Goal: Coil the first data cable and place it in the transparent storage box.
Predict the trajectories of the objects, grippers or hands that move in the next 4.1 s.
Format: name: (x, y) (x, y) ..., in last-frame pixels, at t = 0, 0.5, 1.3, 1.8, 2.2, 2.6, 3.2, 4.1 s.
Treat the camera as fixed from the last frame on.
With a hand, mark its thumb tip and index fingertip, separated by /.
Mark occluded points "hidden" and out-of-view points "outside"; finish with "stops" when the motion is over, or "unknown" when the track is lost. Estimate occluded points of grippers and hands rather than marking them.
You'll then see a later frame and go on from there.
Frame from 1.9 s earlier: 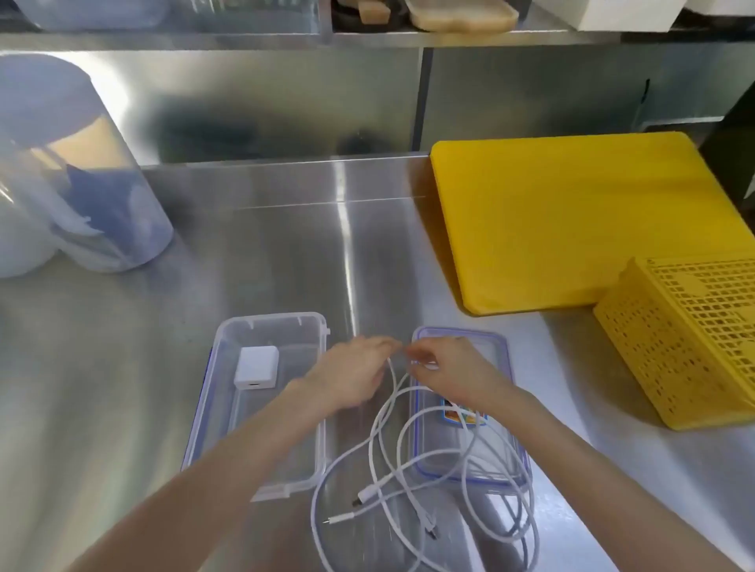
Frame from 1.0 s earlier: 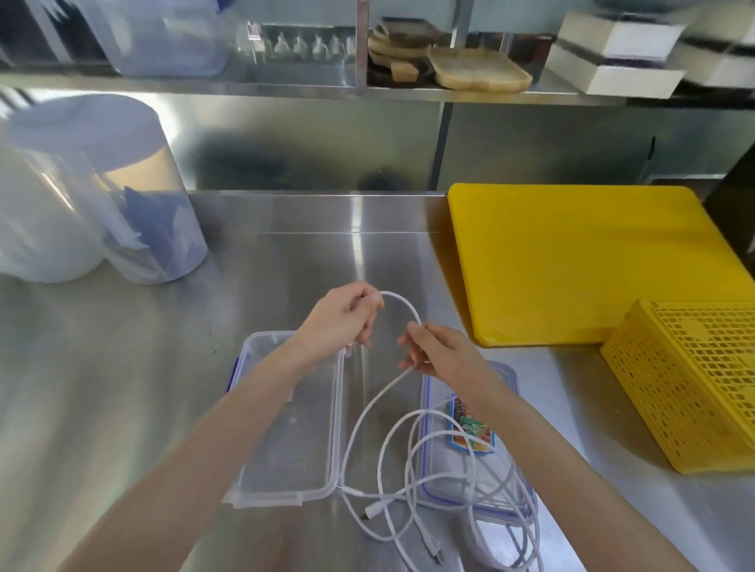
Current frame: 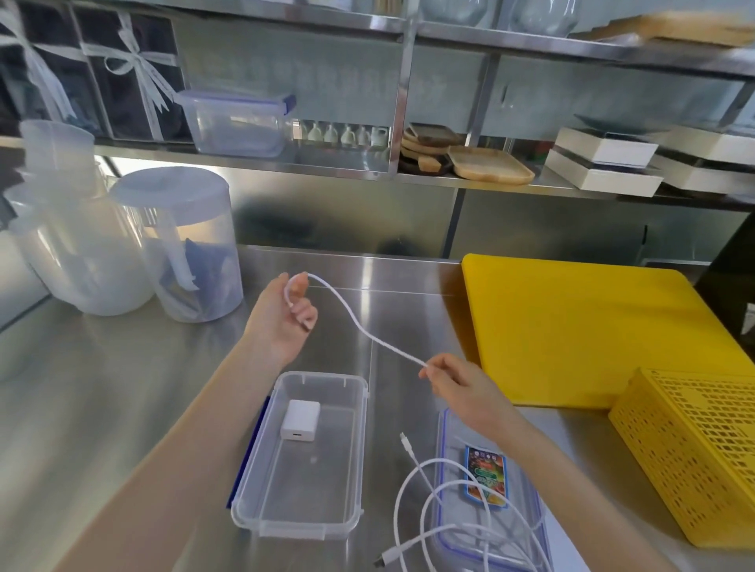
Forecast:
thin white data cable: (389, 347) (412, 387) (412, 356) (393, 349) (402, 372) (409, 397) (420, 418) (420, 389)
left hand: (300, 280)/(314, 276) (400, 353)/(425, 377) (361, 315)/(368, 336) (355, 325)/(375, 327) (404, 361)/(424, 379) (403, 375)/(403, 404) (407, 370)/(421, 400) (386, 344)/(389, 368)
right hand: (424, 365)/(411, 374) (419, 360)/(408, 362) (446, 376)/(435, 392) (428, 387)/(417, 383) (408, 409)/(391, 404) (404, 394)/(418, 389) (418, 370)/(420, 391) (423, 408)/(416, 398)

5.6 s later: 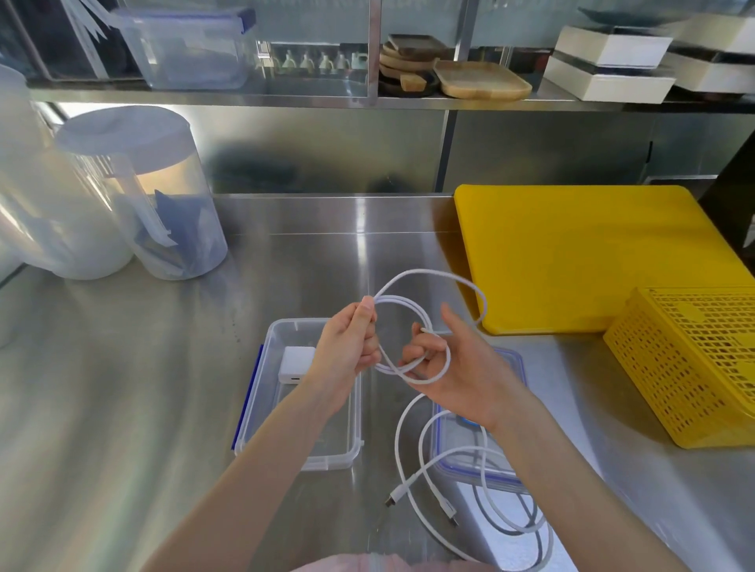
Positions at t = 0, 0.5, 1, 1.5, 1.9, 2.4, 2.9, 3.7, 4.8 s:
thin white data cable: (407, 330) (340, 292) (388, 298) (300, 255) (308, 249) (380, 279) (380, 347) (378, 315) (374, 319)
left hand: (367, 296)/(366, 323) (296, 266)/(309, 288) (356, 279)/(368, 303) (248, 233)/(264, 249) (262, 221)/(276, 239) (345, 273)/(368, 281) (387, 301)/(375, 330) (351, 275)/(348, 312) (340, 285)/(345, 321)
right hand: (421, 308)/(415, 332) (452, 307)/(428, 313) (383, 290)/(380, 313) (428, 357)/(414, 363) (407, 361)/(400, 344) (410, 272)/(388, 273) (385, 308)/(383, 320) (399, 299)/(387, 306) (376, 339)/(380, 313)

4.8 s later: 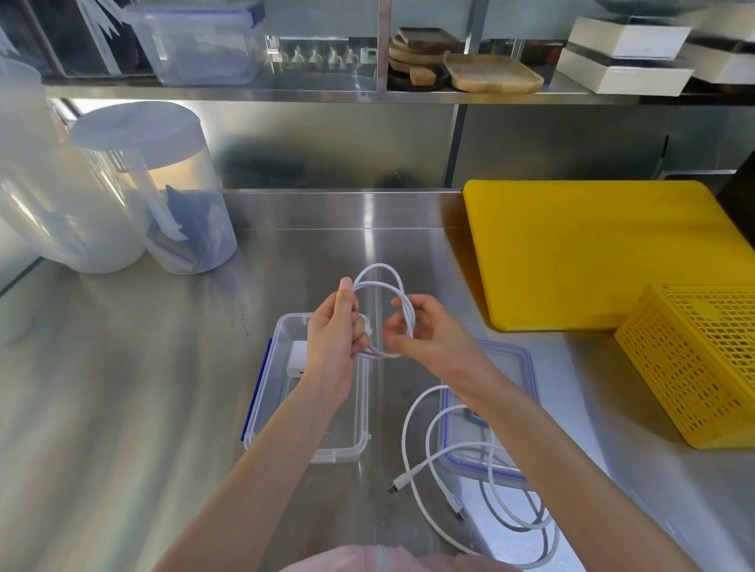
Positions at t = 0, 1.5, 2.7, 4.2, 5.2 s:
thin white data cable: (382, 314) (392, 303) (401, 331) (359, 311) (390, 375)
left hand: (348, 279)/(353, 315) (358, 300)/(380, 298) (398, 302)/(397, 313) (336, 278)/(347, 286) (391, 325)/(405, 360)
right hand: (384, 333)/(388, 307) (421, 296)/(408, 304) (418, 319)/(414, 308) (436, 310)/(420, 327) (411, 362)/(411, 371)

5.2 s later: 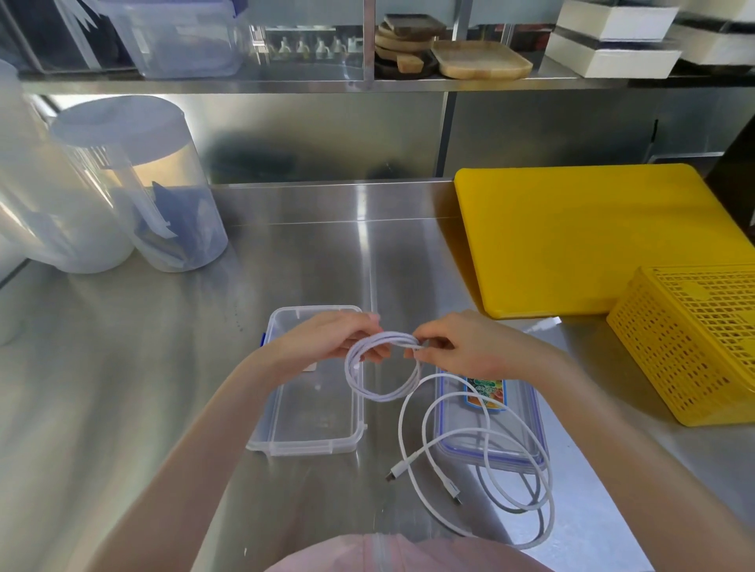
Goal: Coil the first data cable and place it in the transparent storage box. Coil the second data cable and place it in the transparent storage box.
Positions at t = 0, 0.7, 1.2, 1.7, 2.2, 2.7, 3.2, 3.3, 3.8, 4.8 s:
thin white data cable: (383, 364) (373, 344) (384, 337) (383, 327) (359, 320) (365, 324) (338, 353) (319, 361) (291, 388) (314, 411)
left hand: (383, 314)/(398, 349) (359, 291)/(353, 325) (365, 289)/(360, 326) (352, 280)/(356, 315) (315, 278)/(334, 306) (327, 293)/(344, 308) (313, 332)/(324, 333) (297, 337)/(303, 335) (281, 359)/(275, 357) (307, 375)/(307, 368)
right hand: (403, 350)/(404, 360) (432, 306)/(422, 297) (421, 296)/(401, 311) (393, 311)/(369, 328) (398, 344)/(393, 330) (391, 325)/(381, 331) (371, 343)/(371, 344) (354, 352)/(357, 347) (333, 375)/(338, 378) (344, 381)/(334, 373)

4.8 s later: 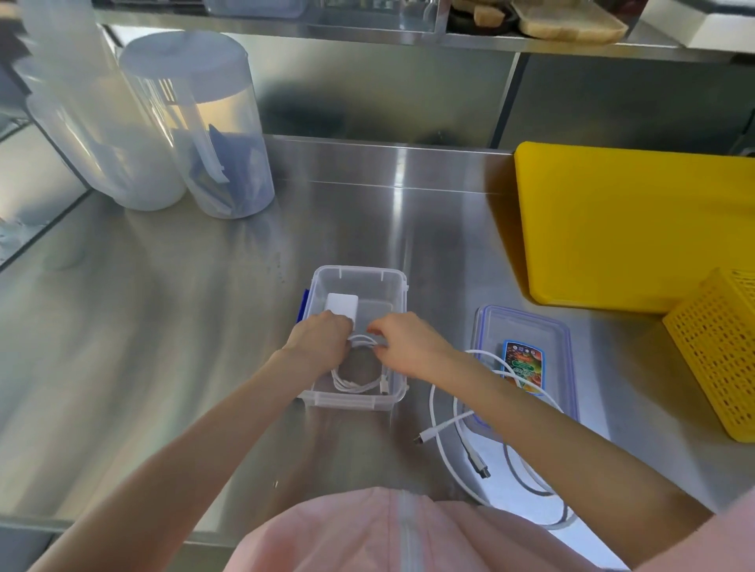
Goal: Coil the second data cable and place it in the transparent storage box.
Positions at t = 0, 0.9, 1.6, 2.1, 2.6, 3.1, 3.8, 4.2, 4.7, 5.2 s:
thin white data cable: (360, 364) (389, 358) stops
thick white data cable: (490, 430) (499, 434) (505, 369) (477, 360) (503, 371) (492, 310) (465, 290) (451, 267) (439, 259) (443, 301)
left hand: (347, 332)/(345, 327) (462, 406)/(452, 398) (407, 226)/(424, 229) (421, 226)/(448, 214) (453, 274)/(466, 300) (403, 238)/(419, 256) (417, 232)/(439, 238) (382, 210)/(405, 203) (390, 211)/(419, 212) (455, 269)/(471, 279)
right hand: (384, 342)/(374, 334) (495, 397)/(489, 394) (500, 310)/(482, 322) (458, 308)/(439, 305) (444, 298)/(451, 305) (503, 273)/(501, 269) (481, 276)/(476, 299) (481, 281)/(475, 297) (477, 288)/(465, 295) (439, 319)/(423, 321)

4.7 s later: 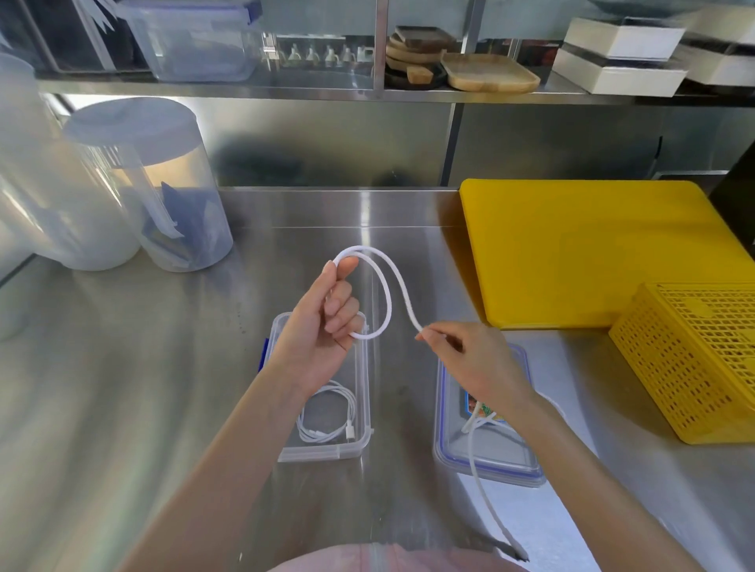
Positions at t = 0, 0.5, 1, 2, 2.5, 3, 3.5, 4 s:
thick white data cable: (389, 301) (398, 341) (398, 343) (412, 363) (401, 338) (364, 289) (381, 275) (402, 299)
left hand: (333, 262)/(358, 262) (401, 311)/(418, 319) (364, 291)/(376, 309) (385, 311)/(387, 344) (364, 285)/(364, 313) (314, 240)/(323, 265) (326, 248)/(331, 270) (362, 274)/(369, 301)
right hand: (426, 326)/(417, 333) (392, 361)/(378, 363) (427, 342)/(430, 351) (401, 311)/(396, 330) (415, 323)/(400, 335) (427, 376)/(417, 382) (472, 239)/(450, 255) (414, 269)/(384, 286)

